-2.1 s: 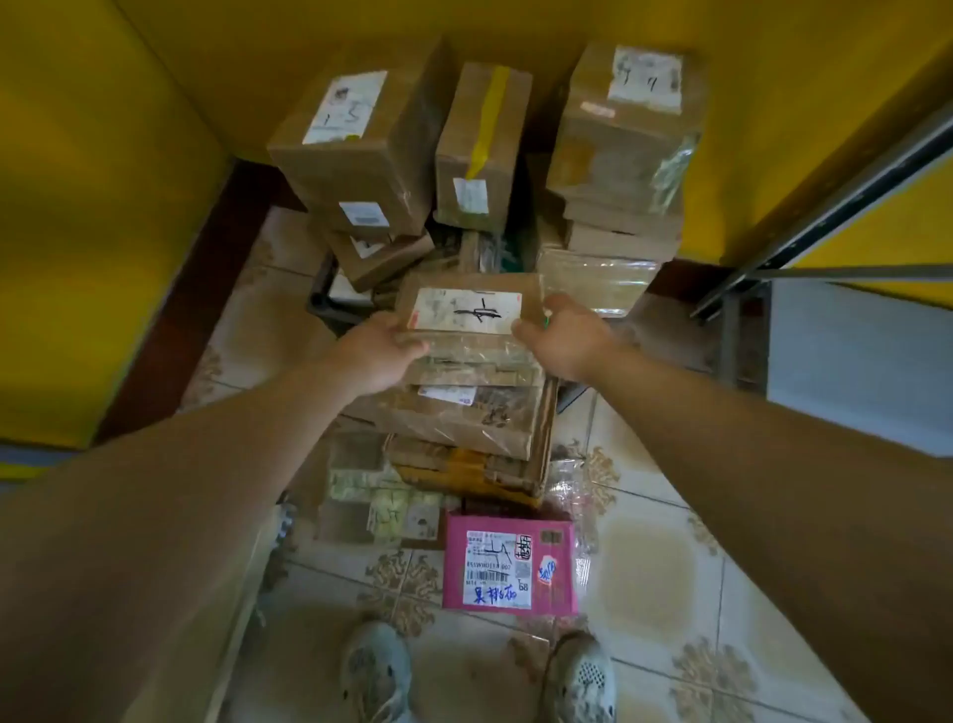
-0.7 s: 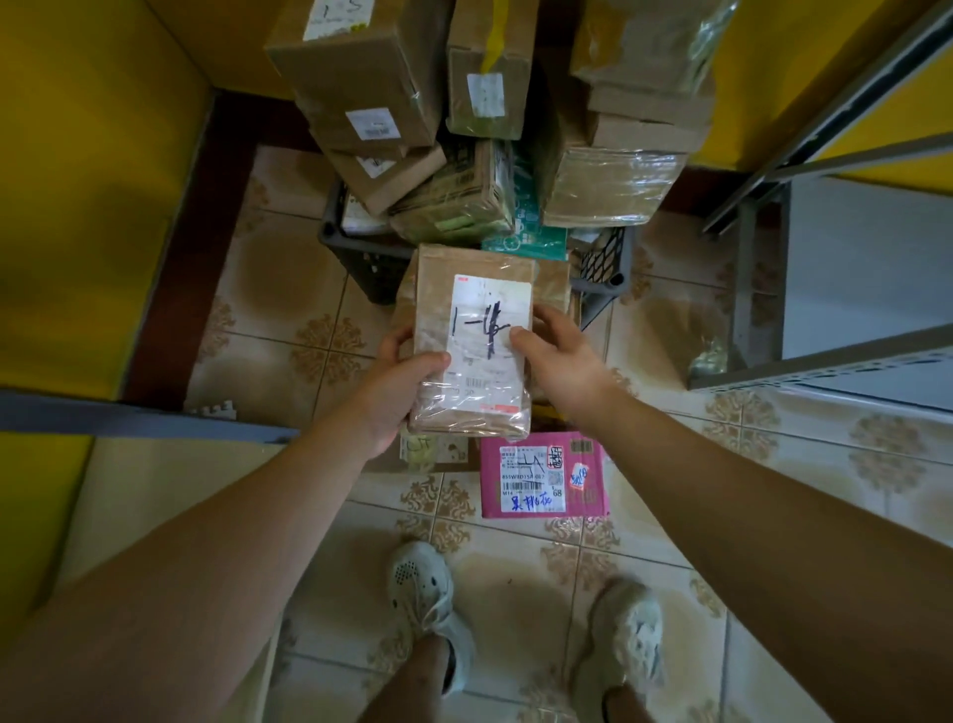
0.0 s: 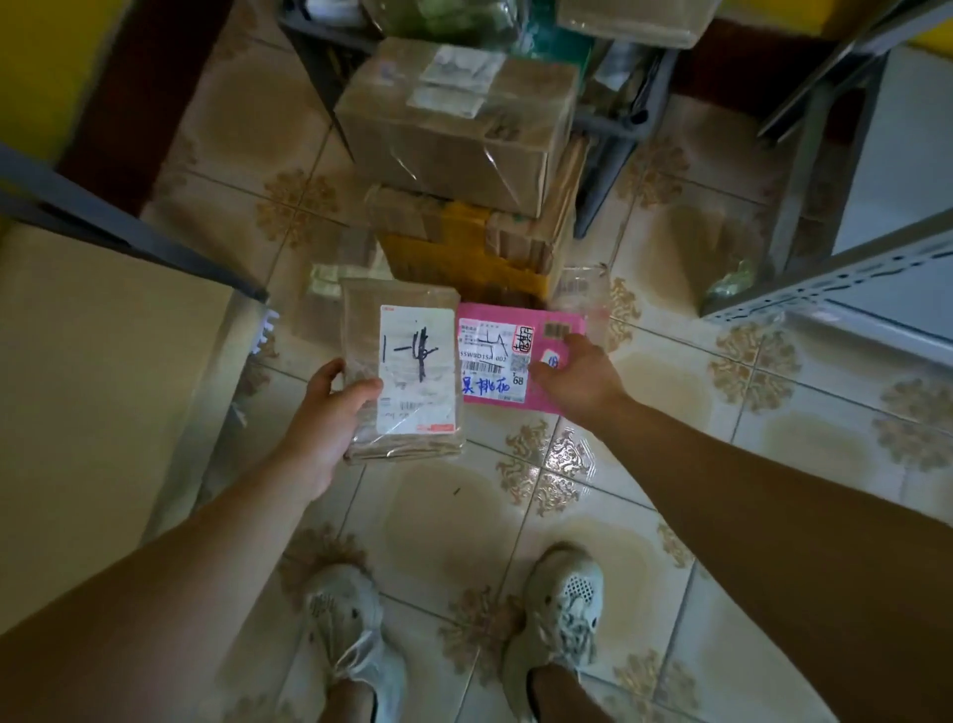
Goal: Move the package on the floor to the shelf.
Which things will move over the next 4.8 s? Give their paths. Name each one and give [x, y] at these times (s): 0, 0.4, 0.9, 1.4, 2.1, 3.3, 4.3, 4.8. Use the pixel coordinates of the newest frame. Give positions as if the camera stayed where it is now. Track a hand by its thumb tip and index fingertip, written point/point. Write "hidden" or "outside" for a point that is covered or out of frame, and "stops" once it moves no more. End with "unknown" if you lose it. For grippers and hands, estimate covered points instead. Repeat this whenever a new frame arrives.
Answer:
small brown box with white label: [402, 370] [390, 359] [369, 364] [362, 417] [337, 391] hidden hidden hidden
pink box: [517, 358] [503, 365] [490, 362] [477, 367] [460, 347] hidden hidden hidden
left hand: [379, 383]/[365, 362] [372, 375]/[360, 357] [351, 384]/[341, 363] [353, 436]/[341, 417] [315, 414]/[321, 386] unknown
right hand: [526, 363]/[545, 341] [525, 380]/[584, 337] [518, 372]/[563, 357] [504, 375]/[539, 369] [491, 388]/[508, 352] unknown

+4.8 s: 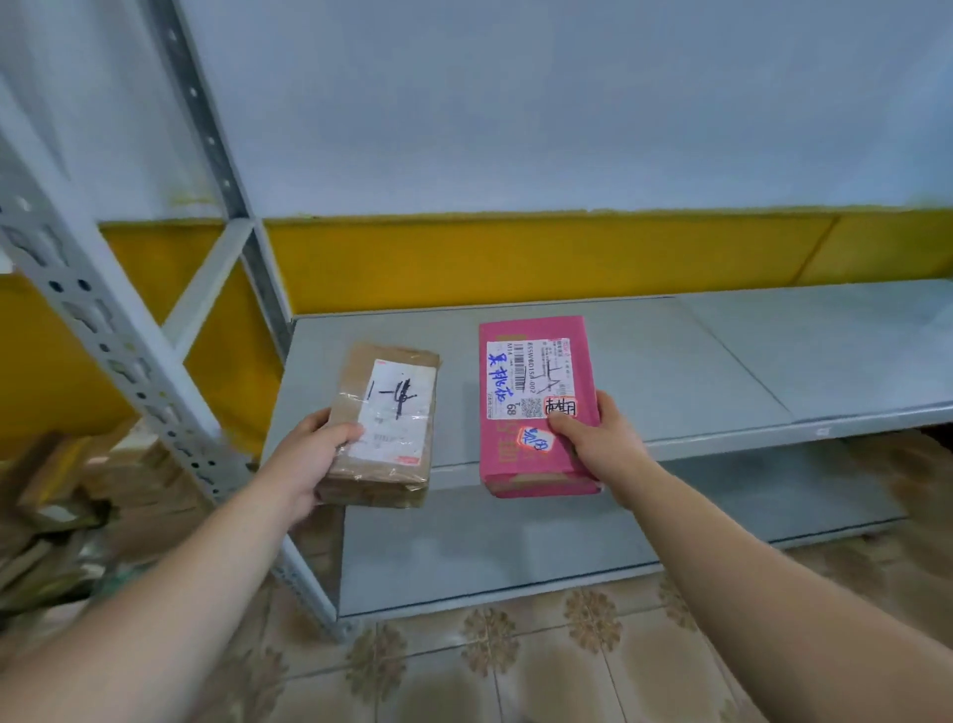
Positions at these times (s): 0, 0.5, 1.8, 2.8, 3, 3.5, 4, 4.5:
small brown box with white label: [381, 423] [365, 410] [353, 344] [358, 311] stops
pink box: [538, 404] [492, 380] [469, 349] [467, 348] [470, 349] [564, 344] [833, 356] [868, 337]
left hand: [361, 429]/[355, 411] [353, 387]/[342, 376] [355, 334]/[364, 299] [386, 332]/[378, 297] [424, 345]/[414, 338] [528, 356]/[528, 336] [817, 357]/[769, 341] [822, 346]/[791, 332]
right hand: [548, 413]/[567, 396] [502, 371]/[522, 358] [439, 354]/[452, 320] [439, 352]/[455, 319] [454, 341]/[469, 318] [578, 340]/[593, 344] [849, 357]/[874, 354] [891, 337]/[914, 338]

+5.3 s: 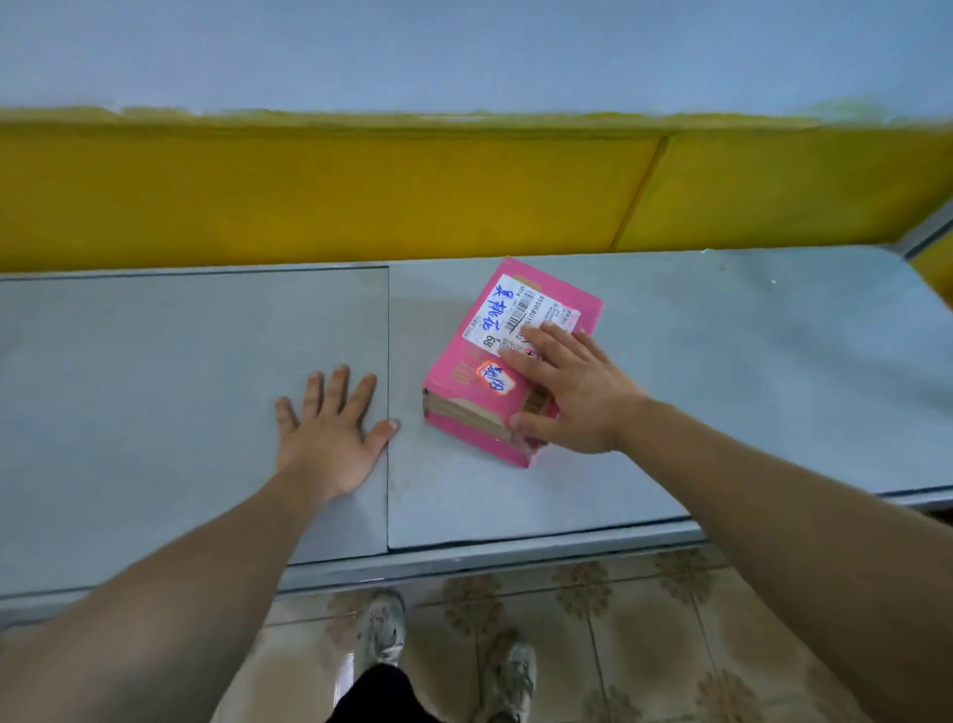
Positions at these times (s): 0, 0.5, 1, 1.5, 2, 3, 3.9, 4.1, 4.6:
pink box: [511, 358] [508, 316] [493, 279] [471, 257] [464, 256] hidden hidden hidden hidden
left hand: [391, 414]/[367, 369] [390, 415]/[364, 368] [391, 416]/[363, 367] [391, 414]/[363, 367] [388, 415]/[364, 371] outside unknown
right hand: [503, 416]/[500, 339] [463, 349]/[487, 284] [429, 303]/[475, 254] [405, 271]/[456, 232] [415, 275]/[460, 231] outside unknown

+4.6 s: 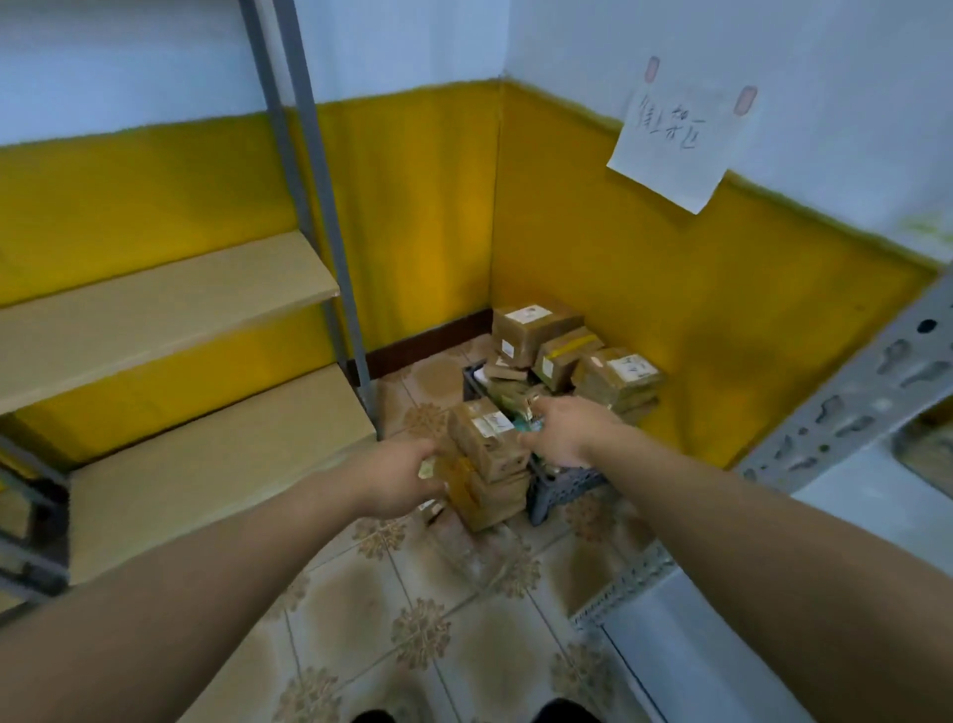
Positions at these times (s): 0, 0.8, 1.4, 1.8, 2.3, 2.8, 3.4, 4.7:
long brown box wrapped in clear tape: [487, 435] [487, 435] [487, 435] [489, 434] [481, 448] [482, 459] [483, 475] [511, 473]
left hand: [450, 481]/[445, 440] [424, 387]/[430, 379] [442, 399]/[445, 395] [468, 422]/[466, 415] [464, 430]/[463, 415] [458, 445]/[460, 445] [433, 437]/[432, 436] [498, 435]/[489, 455]
right hand: [513, 429]/[533, 401] [506, 395]/[518, 405] [484, 437]/[505, 443] [492, 446]/[518, 447] [502, 459]/[513, 481] [479, 448]/[510, 468] [478, 461]/[507, 487] [512, 474]/[533, 481]

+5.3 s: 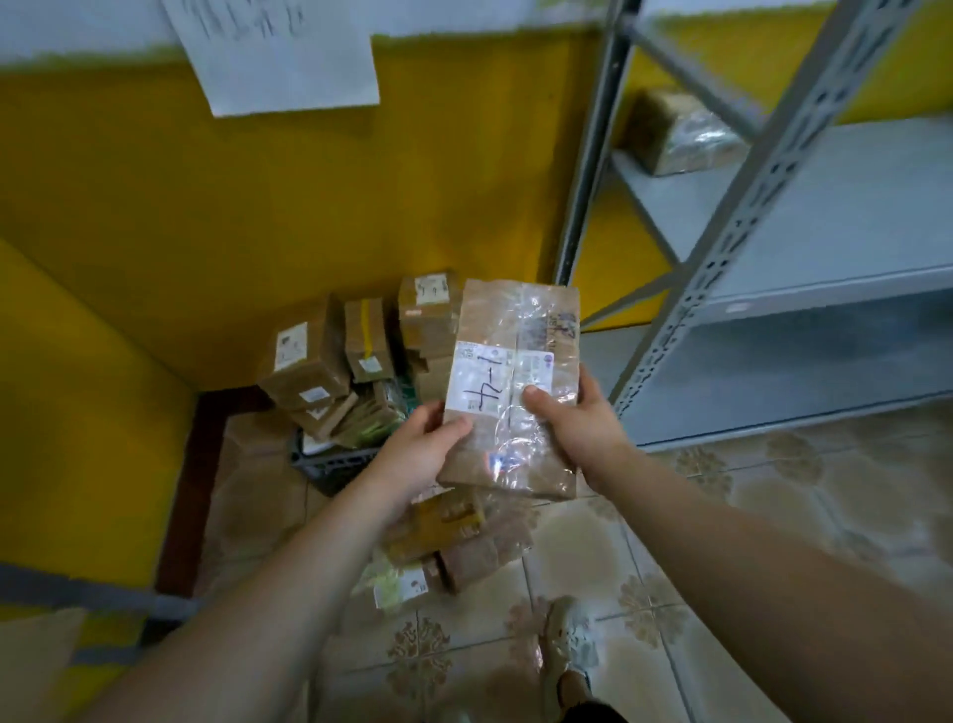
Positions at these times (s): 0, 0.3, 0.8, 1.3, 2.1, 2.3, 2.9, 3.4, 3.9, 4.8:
long brown box wrapped in clear tape: [512, 388] [711, 370] outside outside [889, 160] [851, 171] [858, 138] [841, 123] [833, 113] [894, 85]
left hand: [468, 417]/[463, 409] [657, 402]/[625, 365] outside outside [821, 212]/[771, 205] [780, 224]/[735, 208] [776, 225]/[728, 205] [773, 227]/[727, 206] [790, 219]/[723, 211] [777, 230]/[728, 209]
right hand: [524, 392]/[550, 363] [736, 382]/[773, 342] outside outside [919, 144]/[927, 141] [883, 145]/[885, 150] [853, 137]/[849, 120] [818, 115]/[822, 102] [806, 109]/[808, 91] [904, 72]/[901, 48]

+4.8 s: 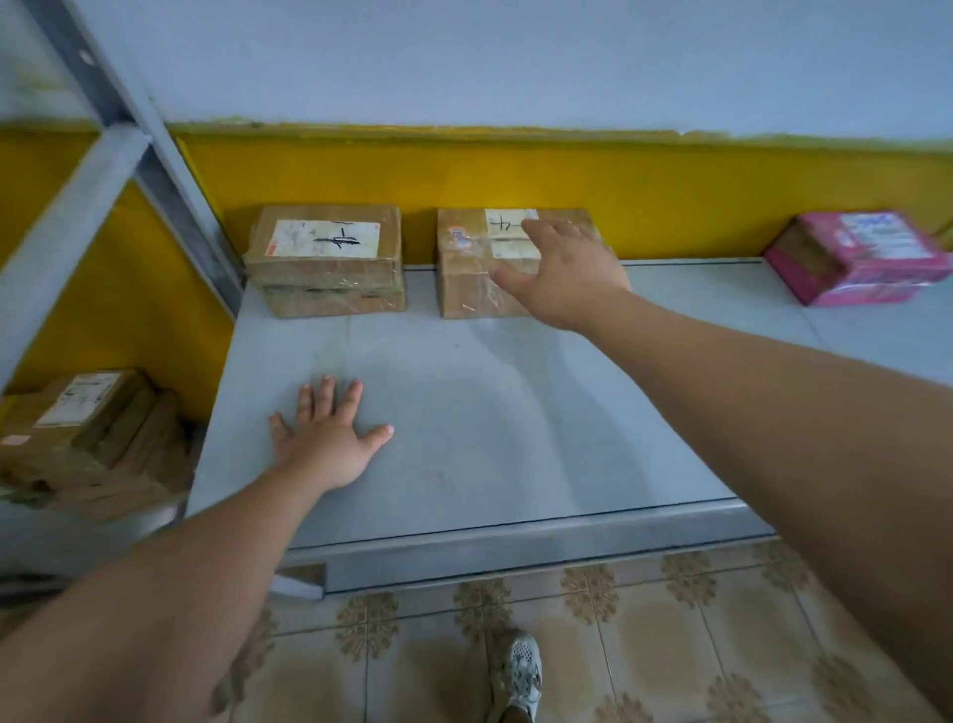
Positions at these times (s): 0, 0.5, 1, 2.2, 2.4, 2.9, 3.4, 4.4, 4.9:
long brown box wrapped in clear tape: [521, 261] [517, 283] [517, 283] hidden hidden hidden hidden hidden hidden
cardboard box with green print and yellow tape: hidden hidden [102, 642] [102, 642] [102, 642] [102, 642] [105, 634] [110, 686] outside
left hand: [388, 423]/[353, 378] [344, 444]/[331, 366] outside outside outside outside [12, 656]/[2, 662] outside/[1, 713] outside
right hand: [493, 259]/[526, 215] [457, 318]/[507, 249] [90, 656]/[158, 482] outside outside outside/[56, 648] [100, 612]/[134, 597] [72, 685]/[106, 674] outside

